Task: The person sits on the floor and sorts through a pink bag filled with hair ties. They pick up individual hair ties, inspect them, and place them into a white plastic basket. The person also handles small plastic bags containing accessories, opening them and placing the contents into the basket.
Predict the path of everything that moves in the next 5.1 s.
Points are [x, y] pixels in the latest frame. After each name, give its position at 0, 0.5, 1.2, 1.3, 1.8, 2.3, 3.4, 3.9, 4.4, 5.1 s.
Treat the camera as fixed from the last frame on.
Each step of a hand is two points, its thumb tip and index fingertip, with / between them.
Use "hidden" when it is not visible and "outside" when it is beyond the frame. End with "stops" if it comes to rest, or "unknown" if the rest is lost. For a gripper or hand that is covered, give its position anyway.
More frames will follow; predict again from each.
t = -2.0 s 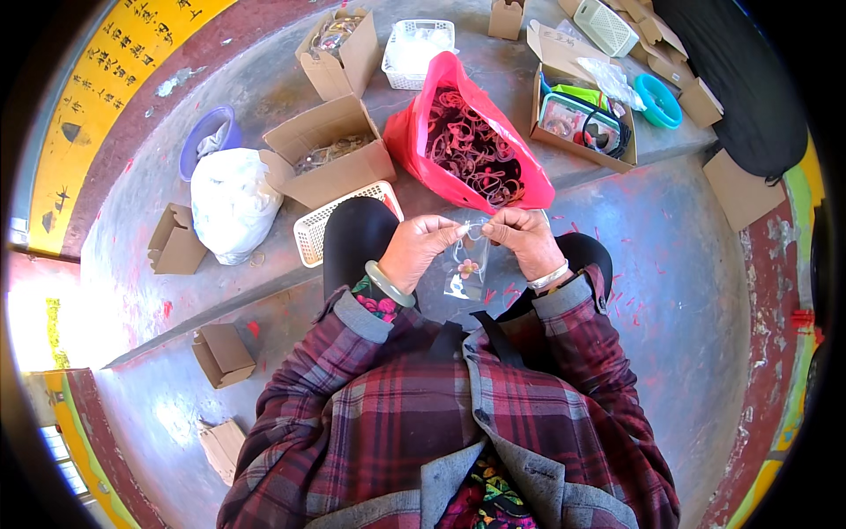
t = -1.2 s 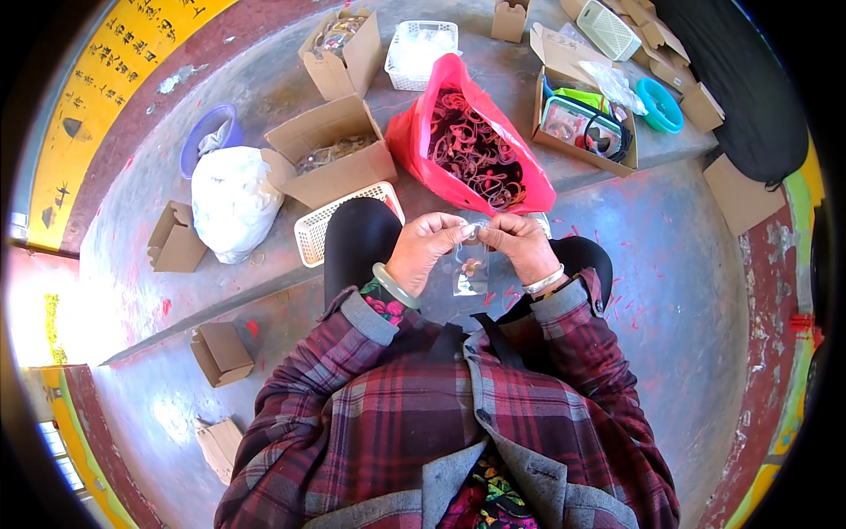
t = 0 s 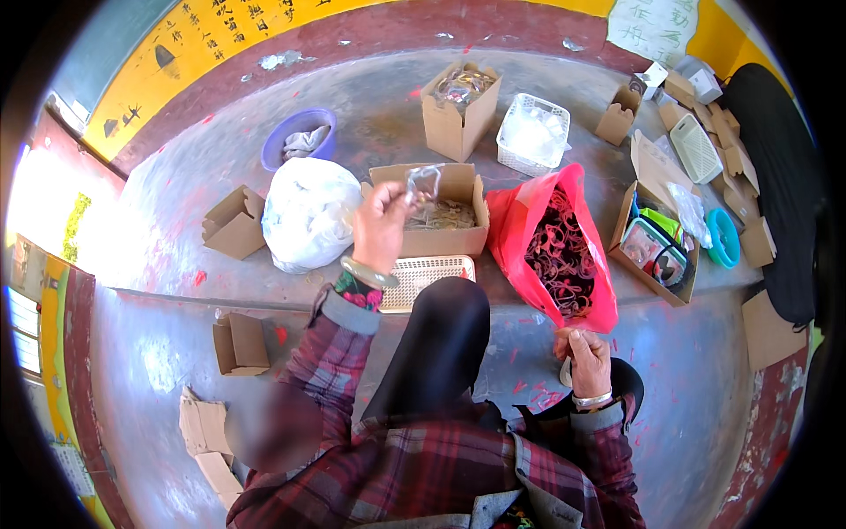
small empty clear plastic bag: hidden hidden hidden hidden hidden hidden hidden hidden [447, 257] [582, 274]
left hand: [404, 196]/[413, 191] [434, 194]/[432, 187] [410, 269]/[405, 269] [422, 284]/[417, 280] [436, 300]/[430, 283] [436, 294]/[430, 288] [428, 284]/[425, 286] [426, 279]/[425, 282] [438, 259]/[439, 258] [569, 273]/[569, 274]
right hand: [575, 333]/[559, 337] [565, 329]/[549, 339] [577, 332]/[562, 340] [573, 333]/[559, 340] [559, 339]/[548, 345] [559, 341]/[547, 348] [554, 343]/[543, 350] [553, 343]/[544, 351] [548, 344]/[540, 348] [599, 285]/[586, 288]

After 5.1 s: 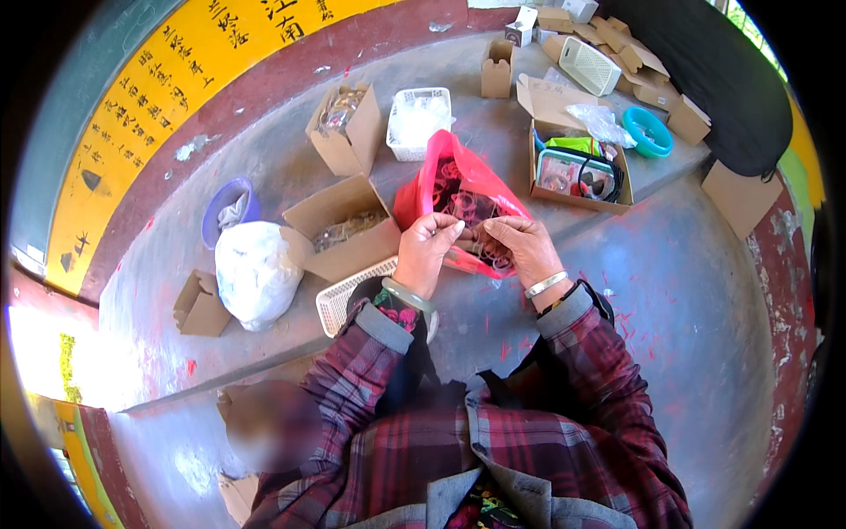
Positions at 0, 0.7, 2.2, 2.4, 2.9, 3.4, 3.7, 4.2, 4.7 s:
small empty clear plastic bag: [471, 220] [450, 207] [458, 216] [455, 215] [451, 214] [450, 210] [453, 216] [454, 215] [452, 226]
right hand: [490, 221]/[482, 230] [461, 227]/[458, 230] [463, 237]/[468, 239] [462, 241]/[466, 241] [458, 244]/[461, 242] [464, 236]/[465, 238] [466, 235]/[466, 236] [478, 225]/[486, 227] [459, 238]/[467, 233]

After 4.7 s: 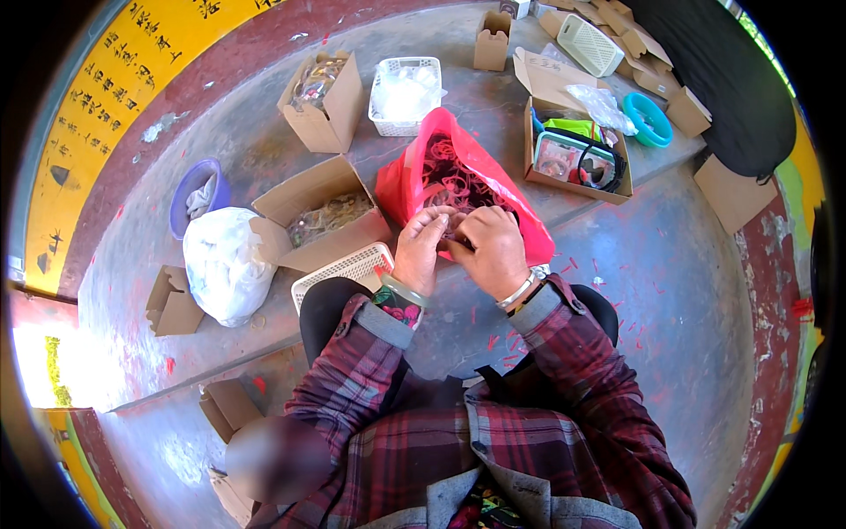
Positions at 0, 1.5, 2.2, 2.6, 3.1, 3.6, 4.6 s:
small empty clear plastic bag: [449, 222] [458, 206] [483, 231] [469, 219] [468, 228] [468, 235] [462, 239]
left hand: [443, 217]/[454, 211] [460, 232]/[460, 233] [469, 249]/[474, 242] [464, 243]/[473, 237] [463, 240]/[463, 238] [468, 243]/[465, 242] [473, 256]/[476, 246]
right hand: [457, 237]/[468, 232] [479, 230]/[477, 221] [490, 231]/[484, 218] [493, 227]/[490, 213] [490, 233]/[487, 221] [488, 238]/[483, 223] [477, 247]/[474, 239]

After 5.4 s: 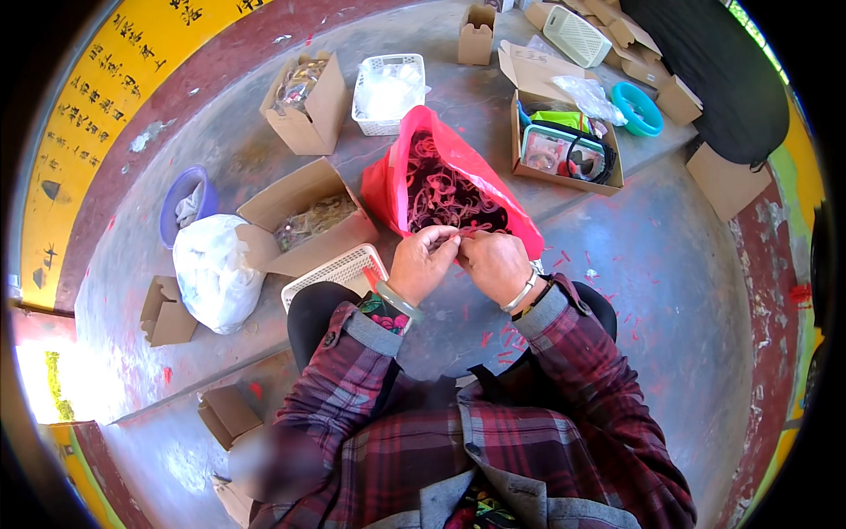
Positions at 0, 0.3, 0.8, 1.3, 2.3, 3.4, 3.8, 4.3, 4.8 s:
small empty clear plastic bag: [457, 238] [443, 238] [373, 202] [392, 199] [389, 199] [393, 200] [395, 200] stops
left hand: [455, 242]/[457, 234] [438, 233]/[444, 231] [364, 199]/[379, 192] [384, 203]/[397, 197] [381, 201]/[395, 196] [388, 201]/[402, 196] unknown
right hand: [464, 255]/[469, 254] [454, 261]/[449, 248] [458, 211]/[452, 198] [455, 181]/[460, 157] [475, 180]/[462, 168] [443, 208]/[442, 207] [447, 198]/[442, 197] [454, 203]/[452, 201] [456, 208]/[454, 204]

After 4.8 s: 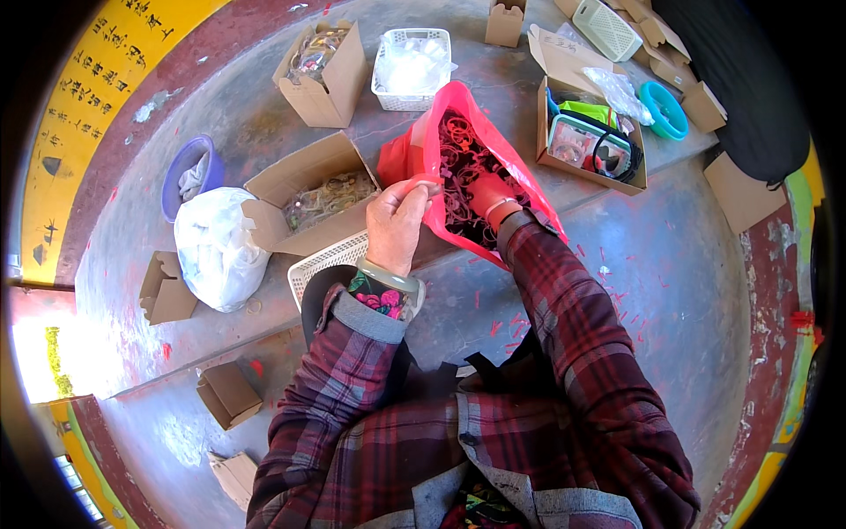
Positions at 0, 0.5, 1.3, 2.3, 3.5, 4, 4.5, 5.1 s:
small empty clear plastic bag: [426, 184] [424, 183] [424, 187] [451, 207] [453, 210] [455, 208] [456, 208] [461, 219]
black hair tie with a pale charm: hidden hidden [481, 171] [497, 195] [499, 211] [493, 203] [502, 188] [483, 213]
left hand: [420, 187]/[432, 183] [423, 186]/[435, 182] [421, 187]/[435, 184] [440, 201]/[461, 205] [437, 202]/[455, 202] [448, 205]/[463, 204] [450, 206]/[465, 205] [463, 217]/[468, 220]
right hand: [476, 193]/[473, 188] [476, 186]/[475, 182] [482, 161]/[485, 154] [505, 189]/[504, 173] [499, 223]/[487, 197] [489, 213]/[486, 201] [501, 195]/[502, 182] [485, 218]/[487, 208]

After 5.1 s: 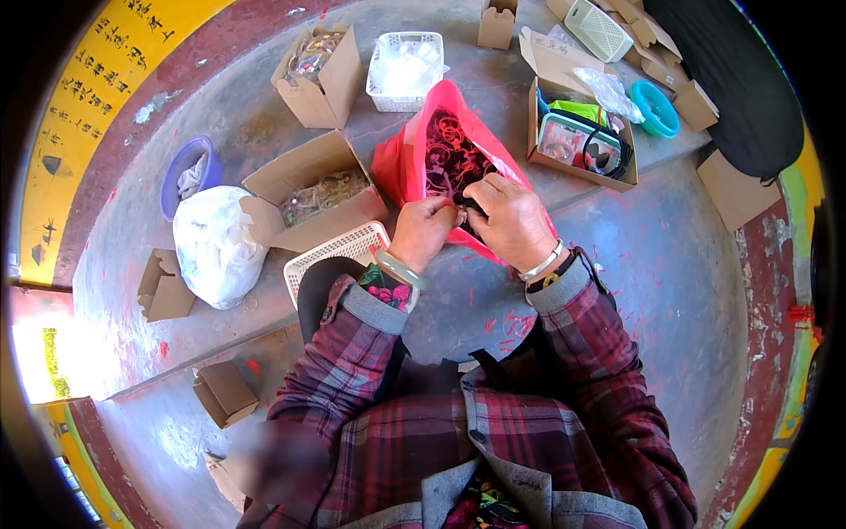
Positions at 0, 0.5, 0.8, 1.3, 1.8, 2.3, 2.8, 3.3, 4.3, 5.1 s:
small empty clear plastic bag: [452, 212] [464, 222] [467, 232] [470, 237] [467, 224] [443, 195] [415, 166] [403, 178] [412, 175] [453, 143]
black hair tie with a pale charm: [472, 204] [478, 213] [484, 218] [486, 224] [490, 210] [488, 201] [478, 185] [465, 187] [462, 204] [472, 190]
left hand: [453, 209]/[459, 213] [454, 215]/[467, 206] [465, 222]/[480, 217] [472, 225]/[485, 223] [475, 207]/[471, 204] [439, 189]/[433, 170] [428, 179]/[440, 158] [435, 178]/[444, 159] [445, 187]/[453, 177] [458, 195]/[465, 187]
right hand: [474, 208]/[476, 199] [480, 217]/[482, 208] [485, 227]/[480, 211] [482, 233]/[482, 218] [480, 229]/[474, 210] [481, 209]/[474, 200] [476, 182]/[468, 172] [456, 193]/[464, 172] [449, 209]/[447, 196] [473, 178]/[467, 171]

